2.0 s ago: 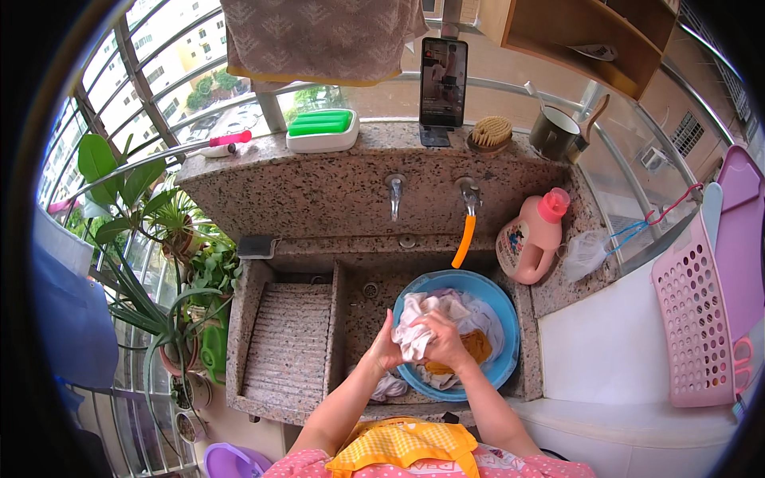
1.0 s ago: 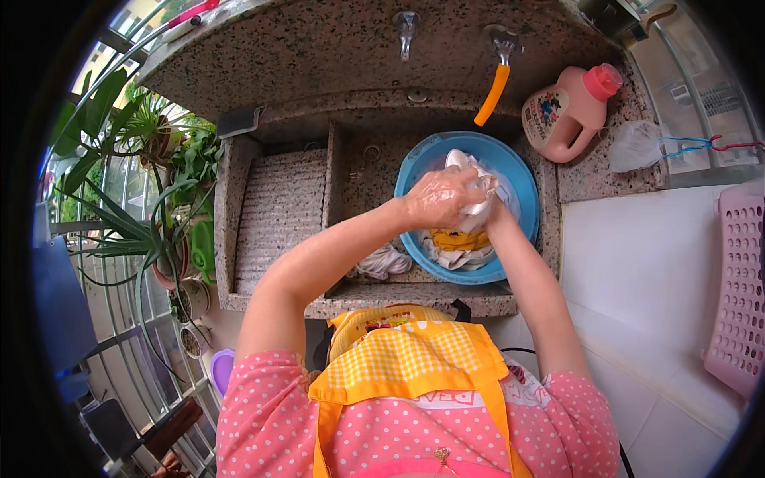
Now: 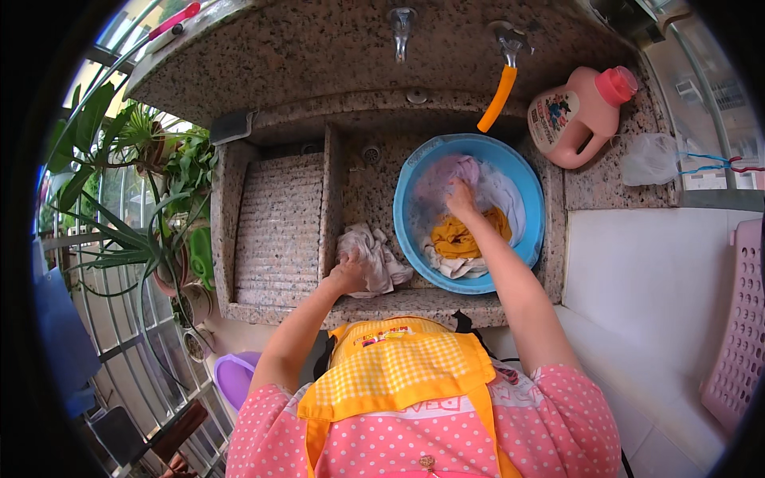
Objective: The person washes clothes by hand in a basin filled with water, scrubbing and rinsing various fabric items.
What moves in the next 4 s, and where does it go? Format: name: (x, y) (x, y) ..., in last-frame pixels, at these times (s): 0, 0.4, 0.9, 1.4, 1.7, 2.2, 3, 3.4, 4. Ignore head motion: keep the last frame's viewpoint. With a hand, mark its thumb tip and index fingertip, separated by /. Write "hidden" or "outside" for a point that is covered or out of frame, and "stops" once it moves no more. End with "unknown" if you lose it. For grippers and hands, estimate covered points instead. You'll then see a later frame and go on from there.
off-white garment: (368, 259) (368, 279) stops
light pink underwear: (457, 174) (430, 204) (415, 214) (424, 212) (407, 208) (390, 202) (409, 195) (418, 193) (430, 189)
left hand: (363, 282)/(368, 260) (380, 250)/(383, 240) (414, 194)/(418, 198) (415, 192)/(421, 200) (366, 183)/(378, 185) (357, 186)/(399, 183) (343, 205)/(356, 162) (355, 204)/(369, 164) (374, 223)/(391, 145)
right hand: (443, 194)/(448, 180) (430, 230)/(432, 220) (399, 233)/(402, 228) (441, 205)/(447, 215) (417, 256)/(423, 239) (402, 219)/(391, 208) (485, 174)/(481, 168) (499, 175)/(492, 157) (495, 194)/(486, 150)

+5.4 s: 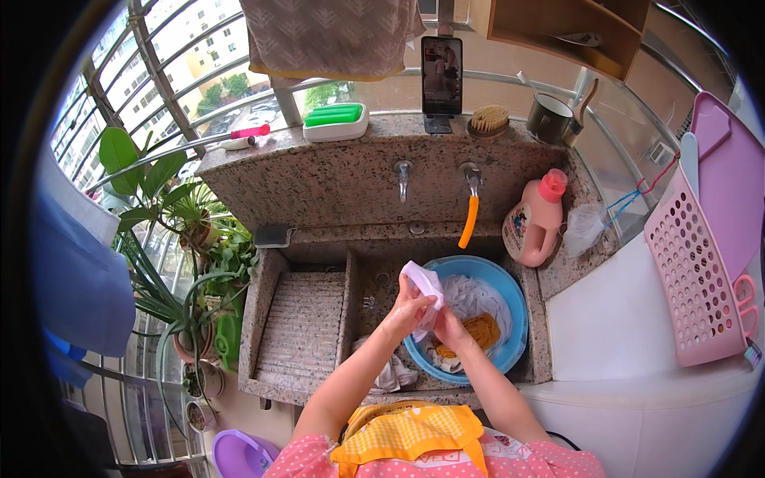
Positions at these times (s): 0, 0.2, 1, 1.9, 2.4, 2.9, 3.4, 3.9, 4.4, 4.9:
light pink underwear: (424, 293) (426, 307) (432, 320) (433, 320) (426, 314) (410, 316) (422, 319) (437, 290) (444, 306) (428, 327)
left hand: (433, 298)/(417, 270) (412, 295)/(405, 283) (433, 307)/(441, 313) (430, 303)/(438, 310) (408, 304)/(412, 306) (404, 310)/(415, 314) (405, 300)/(412, 303) (396, 317)/(386, 318) (423, 348)/(431, 326) (423, 328)/(420, 324)
right hand: (443, 297)/(426, 293) (454, 294)/(451, 296) (436, 289)/(438, 302) (438, 289)/(439, 304) (438, 298)/(436, 305) (391, 317)/(400, 327) (419, 306)/(418, 311) (478, 266)/(479, 265) (444, 308)/(449, 303) (432, 338)/(435, 334)

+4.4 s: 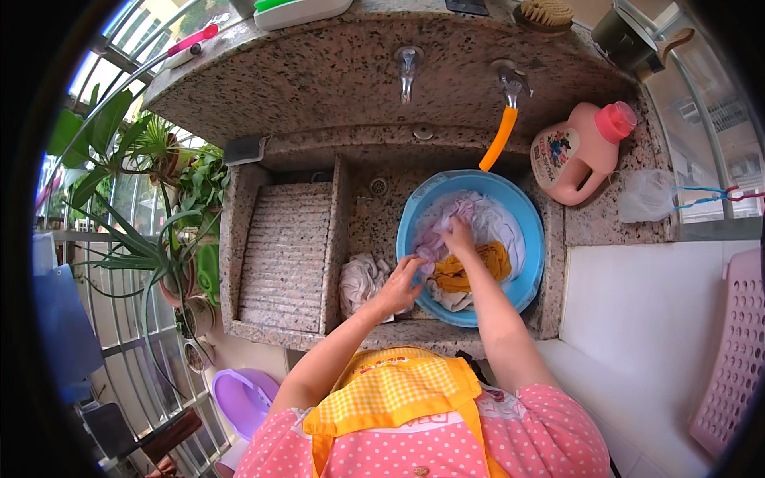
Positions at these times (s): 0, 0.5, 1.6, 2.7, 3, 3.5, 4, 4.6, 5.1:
light pink underwear: (442, 232) (423, 249) (423, 249) (431, 284) (389, 294) (336, 306) (344, 301) stops
mustard yellow garment: (475, 266) (475, 266) (475, 266) (475, 266) (475, 266) (470, 266) (443, 280) (435, 256) (435, 243)
left hand: (416, 284)/(425, 259) (416, 262)/(413, 251) (417, 237)/(428, 247) (451, 308)/(454, 303) (435, 303)/(437, 297) (354, 316)/(359, 297) (403, 251)/(409, 247) (422, 234)/(435, 237) (440, 276)/(430, 246)
right hand: (442, 229)/(447, 223) (427, 259)/(430, 253) (415, 238)/(424, 237) (414, 282)/(416, 284) (404, 264)/(406, 271) (427, 282)/(429, 256) (429, 251)/(442, 244) (449, 225)/(452, 227) (446, 258)/(449, 232)

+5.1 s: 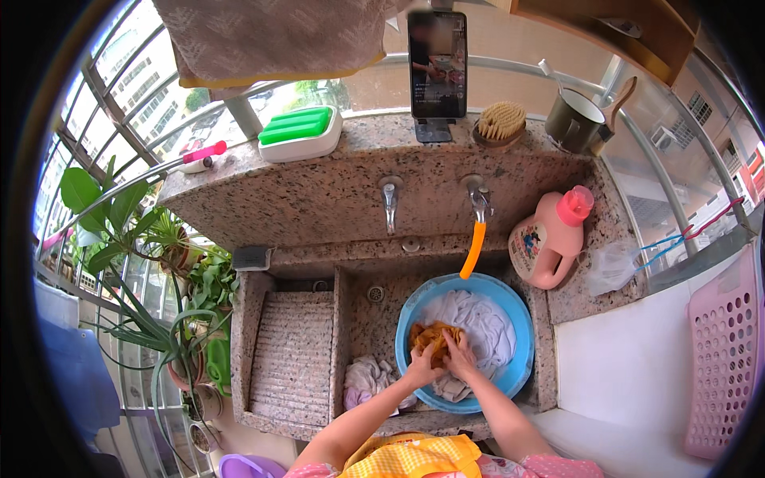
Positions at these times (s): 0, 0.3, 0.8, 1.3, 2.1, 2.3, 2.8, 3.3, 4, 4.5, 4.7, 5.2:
mustard yellow garment: (435, 342) (424, 342) (448, 341) (427, 355) (439, 343) (443, 340) (428, 365) (453, 348) (497, 336) (478, 346) (435, 366) (435, 362)
left hand: (442, 370)/(431, 344) (437, 375)/(432, 354) (434, 363)/(432, 352) (421, 332)/(427, 335) (428, 323)/(448, 320) (423, 314)/(449, 313) (413, 324)/(435, 328) (425, 338)/(428, 336) (381, 333)/(383, 327) (413, 342)/(422, 333) (425, 334)/(440, 329) (426, 329)/(434, 335)
right hand: (447, 353)/(448, 329) (445, 364)/(442, 344) (465, 331)/(463, 324) (396, 368)/(403, 364) (457, 317)/(442, 313) (461, 321)/(438, 316) (420, 352)/(419, 339) (486, 316)/(484, 316) (559, 299)/(561, 294) (506, 311)/(510, 311) (412, 366)/(421, 347) (442, 334)/(438, 327)

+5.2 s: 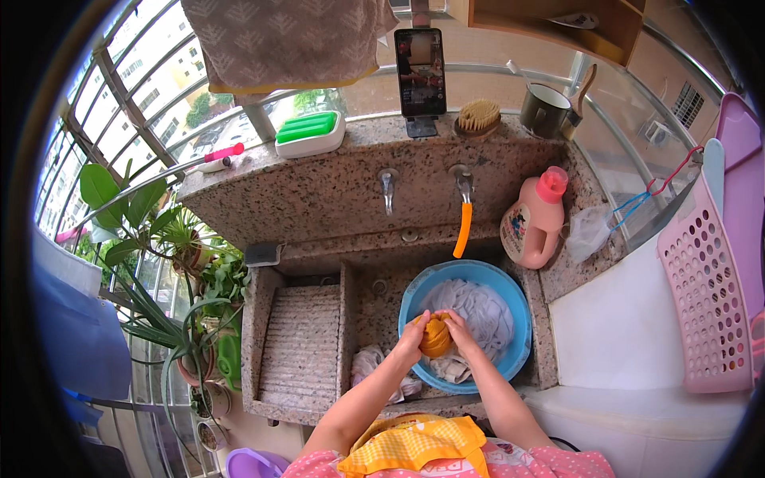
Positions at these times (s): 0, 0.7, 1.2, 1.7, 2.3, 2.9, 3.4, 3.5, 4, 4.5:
mustard yellow garment: (435, 337) (433, 334) (443, 338) (427, 336) (436, 337) (435, 334) (436, 335) (436, 335) (450, 327) (441, 334)
left hand: (426, 310)/(434, 317) (430, 317)/(443, 320) (423, 309)/(432, 314) (428, 334)/(414, 324) (419, 328)/(423, 320) (437, 336)/(425, 324) (436, 335)/(432, 336) (435, 335)/(431, 337) (422, 324)/(426, 325) (432, 307)/(449, 310)
right hand: (442, 317)/(438, 311) (441, 308)/(448, 310) (452, 331)/(450, 329) (430, 340)/(433, 342) (441, 327)/(439, 329) (434, 334)/(431, 335) (437, 326)/(436, 326) (438, 324)/(436, 324) (484, 296)/(482, 297) (468, 298)/(468, 296)

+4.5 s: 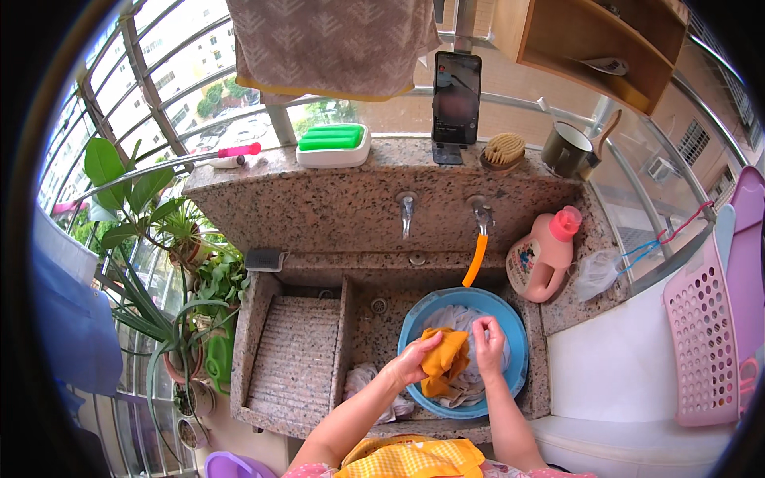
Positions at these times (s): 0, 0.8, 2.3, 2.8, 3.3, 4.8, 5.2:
mustard yellow garment: (443, 360) (468, 362) (463, 351) (467, 348) (450, 361) (450, 359) (441, 360)
left hand: (438, 332)/(453, 336) (457, 343)/(485, 347) (444, 349)/(437, 351) (438, 320)/(433, 323) (446, 361)/(443, 354) (436, 356)/(420, 329) (432, 333)/(435, 339)
right hand: (473, 327)/(473, 324) (454, 346)/(450, 343) (503, 319)/(505, 327) (533, 311)/(527, 317) (460, 326)/(460, 328) (476, 329)/(473, 332) (457, 344)/(458, 335)

